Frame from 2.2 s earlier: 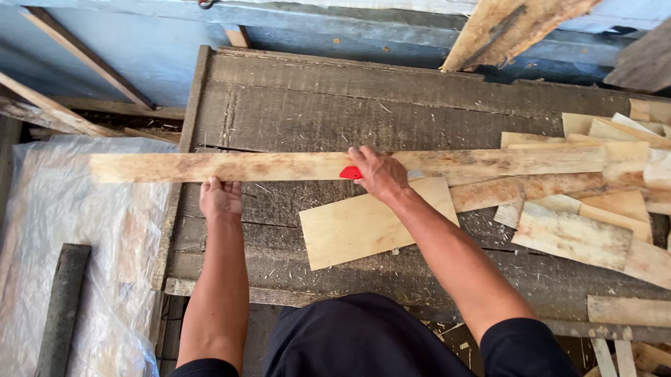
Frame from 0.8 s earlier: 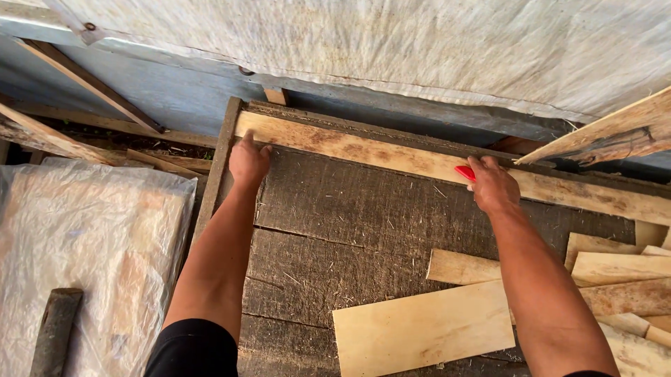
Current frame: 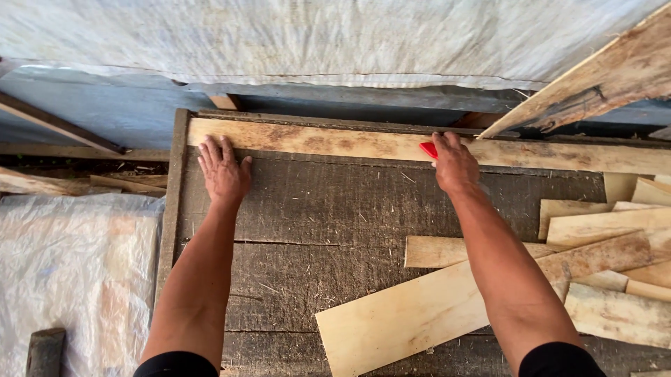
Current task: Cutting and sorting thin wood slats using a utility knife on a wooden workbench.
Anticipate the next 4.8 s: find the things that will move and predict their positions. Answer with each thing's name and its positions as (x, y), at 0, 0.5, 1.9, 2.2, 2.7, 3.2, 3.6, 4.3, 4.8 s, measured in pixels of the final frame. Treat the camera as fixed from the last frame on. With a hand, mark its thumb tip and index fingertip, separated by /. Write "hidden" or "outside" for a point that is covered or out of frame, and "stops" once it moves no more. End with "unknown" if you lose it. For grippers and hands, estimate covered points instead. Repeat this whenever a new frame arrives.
red utility knife: (430, 151) (429, 148) (435, 151) (431, 153) (457, 277) (504, 279) (540, 249) (665, 162) outside
long pale slat with dark speckles: (425, 148) (419, 144) (425, 146) (422, 147) (418, 132) stops
wide pale rectangular wood sheet: (407, 319) (407, 319) (407, 319) (407, 319) (407, 319) (418, 328) (440, 330) (555, 318) (559, 299)
long tan slat with dark knots: (438, 252) (438, 252) (438, 252) (438, 252) (438, 252) (438, 252) (453, 252) (490, 258) (455, 261)
small square wood offcut: hidden hidden hidden hidden (648, 152) (648, 152) (648, 152) (648, 152) (668, 149)
medium orange mottled slat: (592, 259) (592, 259) (592, 259) (592, 259) (592, 259) (592, 259) (545, 277) (573, 261) (573, 261)
left hand: (249, 156)/(220, 134) (246, 154)/(217, 130) (258, 155)/(231, 133) (257, 155)/(230, 133) (306, 186)/(275, 163) (415, 356)/(404, 285) (431, 304)/(423, 275) (521, 283)/(506, 274) (502, 292)/(475, 284)
right hand: (439, 162)/(436, 133) (445, 155)/(436, 132) (447, 159)/(442, 138) (448, 160)/(441, 139) (454, 277)/(457, 262) (514, 291)/(512, 276) (554, 261)/(543, 238) outside outside

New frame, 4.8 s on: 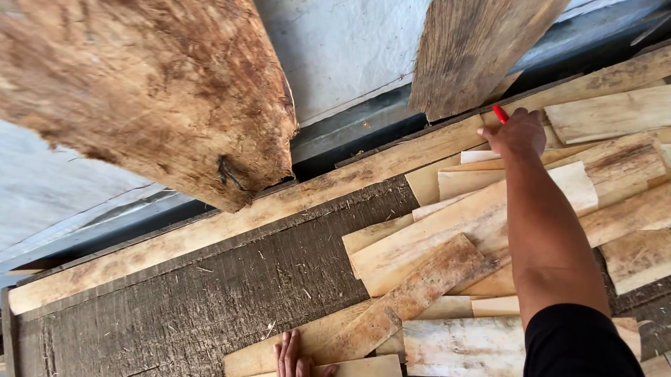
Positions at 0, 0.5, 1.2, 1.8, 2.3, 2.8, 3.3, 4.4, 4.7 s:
red utility knife: (501, 114) (528, 109) (407, 335) (406, 362) (509, 347) (487, 324) (413, 359) stops
wide pale rectangular wood sheet: (351, 369) (344, 369) outside outside (431, 317) (497, 356) outside stops
long tan slat with dark knots: (294, 343) (294, 343) (294, 343) (294, 343) (294, 343) (294, 343) (281, 344) (303, 357) outside
small square wood offcut: (493, 120) (515, 122) (524, 171) stops
medium orange mottled slat: (404, 298) (404, 298) (404, 298) (404, 298) (404, 298) (404, 298) (364, 319) (304, 339) (304, 339)
whitish wood piece with grey stains: (467, 346) (467, 346) (467, 346) (467, 346) (467, 346) (467, 346) outside outside outside
pale pinkish wood slat: (627, 337) (627, 337) (627, 337) (627, 337) (627, 337) (627, 337) (627, 337) outside outside
left hand: (336, 360)/(310, 359) (337, 358)/(312, 358) (321, 372)/(297, 348) outside outside outside outside/(274, 361) outside/(238, 372) outside
right hand: (481, 128)/(520, 116) (513, 122)/(538, 123) (407, 354)/(411, 341) (395, 371)/(401, 363) (499, 325)/(500, 330) (478, 301)/(480, 303) (415, 375)/(412, 329) outside/(408, 335) outside/(404, 334)

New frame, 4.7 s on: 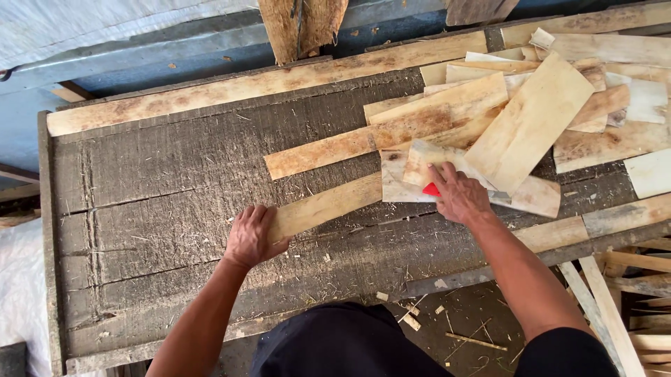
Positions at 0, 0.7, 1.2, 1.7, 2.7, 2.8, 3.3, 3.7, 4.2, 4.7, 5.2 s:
red utility knife: (432, 190) (482, 144) (417, 199) (448, 168) (420, 198) (423, 199) (431, 192) (414, 198) (404, 214) (419, 219) (435, 267)
long tan slat with dark knots: (330, 204) (334, 194) (319, 205) (287, 221) (278, 251) (272, 256) (265, 260) (260, 264) (313, 217) (327, 224) (452, 165)
whitish wood piece with grey stains: (456, 171) (491, 117) (479, 119) stops
pale pinkish wood slat: (536, 196) (553, 196) (555, 176) stops
wide orange-brown wood piece: hidden (437, 199) (447, 214) (473, 188) (482, 180) stops
left hand: (288, 238)/(271, 209) (213, 251)/(192, 239) (191, 262)/(160, 264) (134, 293)/(96, 293) (81, 321)/(68, 352) (72, 340)/(67, 347) unknown
right hand: (442, 204)/(431, 166) (478, 150)/(487, 132) (411, 208)/(426, 201) (449, 177)/(458, 172) (413, 210)/(435, 170) (417, 209)/(436, 172) (430, 198)/(444, 174) (402, 191)/(401, 194) (420, 185)/(405, 175) (440, 195)/(425, 191) (437, 245)/(435, 232)

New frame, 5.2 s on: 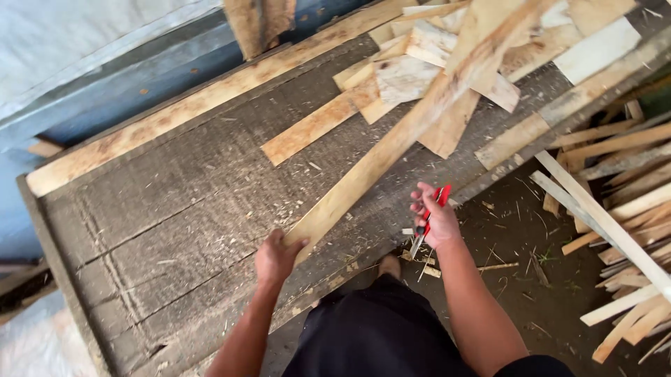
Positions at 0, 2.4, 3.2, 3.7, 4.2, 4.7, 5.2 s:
red utility knife: (432, 215) outside outside outside outside (639, 116) (562, 124)
long tan slat with dark knots: (414, 124) (506, 36) stops
long smooth orange-tan slat: hidden outside outside outside (659, 21) (521, 123) (475, 131)
short greyish-tan slat: (513, 141) (513, 141) (513, 141) (513, 141) (513, 141) (513, 141) (547, 134)
right hand: (427, 194)/(422, 186) outside unknown

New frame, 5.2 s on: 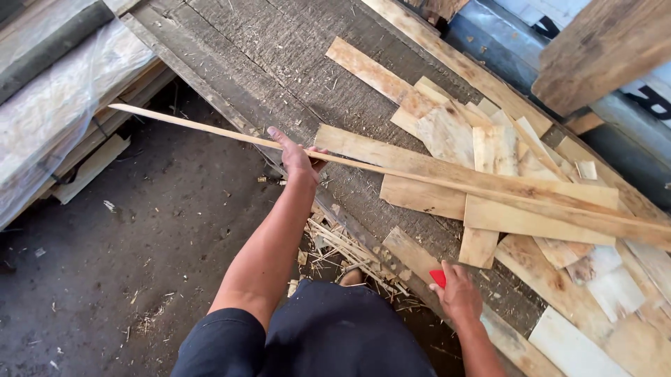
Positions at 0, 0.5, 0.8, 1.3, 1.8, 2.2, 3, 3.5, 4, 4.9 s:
red utility knife: (438, 279) (491, 271) (459, 251) (395, 211) (296, 160) (280, 151) (287, 151) (318, 176) (329, 177) (276, 147)
long smooth orange-tan slat: (383, 171) (376, 168) (377, 162) (324, 145) (275, 135) (260, 135) (276, 149) (271, 145) (267, 140) (274, 146)
short greyish-tan slat: (417, 259) (464, 250) (527, 277) (538, 265) stops
left hand: (270, 130)/(301, 145) (280, 121)/(303, 138) (289, 110)/(319, 125) (244, 79)/(274, 84) (199, 68)/(209, 75) (188, 70)/(172, 66) (227, 94)/(215, 60) (229, 95)/(220, 64) (231, 96)/(220, 64) (203, 63)/(183, 42)
right hand: (430, 287)/(444, 263) (484, 279)/(493, 267) (480, 283)/(487, 271) (382, 214)/(395, 189) (287, 168)/(302, 141) (273, 159)/(285, 134) (279, 159)/(293, 135) (305, 180)/(327, 163) (320, 180)/(337, 168) (273, 150)/(283, 132)

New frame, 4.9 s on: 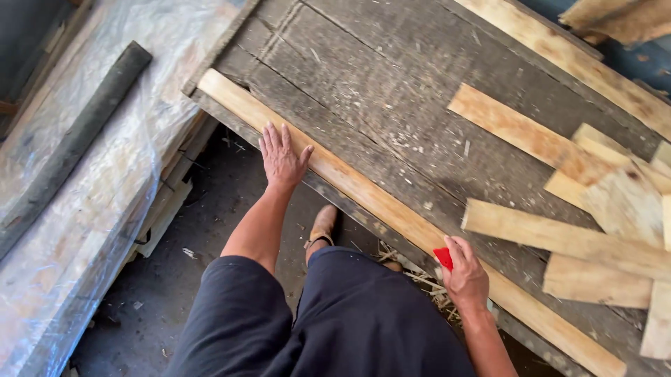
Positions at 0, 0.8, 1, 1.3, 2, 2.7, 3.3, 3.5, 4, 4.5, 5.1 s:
red utility knife: (443, 258) (413, 241) (411, 240) (432, 246) (564, 293) (646, 308) (657, 278) (645, 266) (598, 241) (626, 248) (621, 245)
long tan slat with dark knots: (608, 249) (608, 249) (608, 249) (608, 249) (653, 226) outside outside outside outside outside (648, 220)
long smooth orange-tan slat: (383, 204) (389, 220) (384, 220) (384, 217) (419, 232) stops
left hand: (312, 147)/(282, 124) (254, 125)/(213, 90) (249, 126)/(212, 93) (246, 120)/(208, 92) (462, 201)/(458, 204) (523, 155)/(521, 159) (534, 153)/(536, 158) (522, 153)/(522, 158) (513, 155)/(505, 145) (451, 162)/(441, 144) (411, 168)/(412, 167)
right hand: (439, 261)/(448, 238) (405, 247)/(426, 224) (403, 247)/(425, 224) (420, 243)/(439, 232) (592, 284)/(586, 277) outside outside (658, 243)/(657, 245) (609, 219)/(600, 223) (663, 230)/(652, 223) (643, 221)/(641, 222)

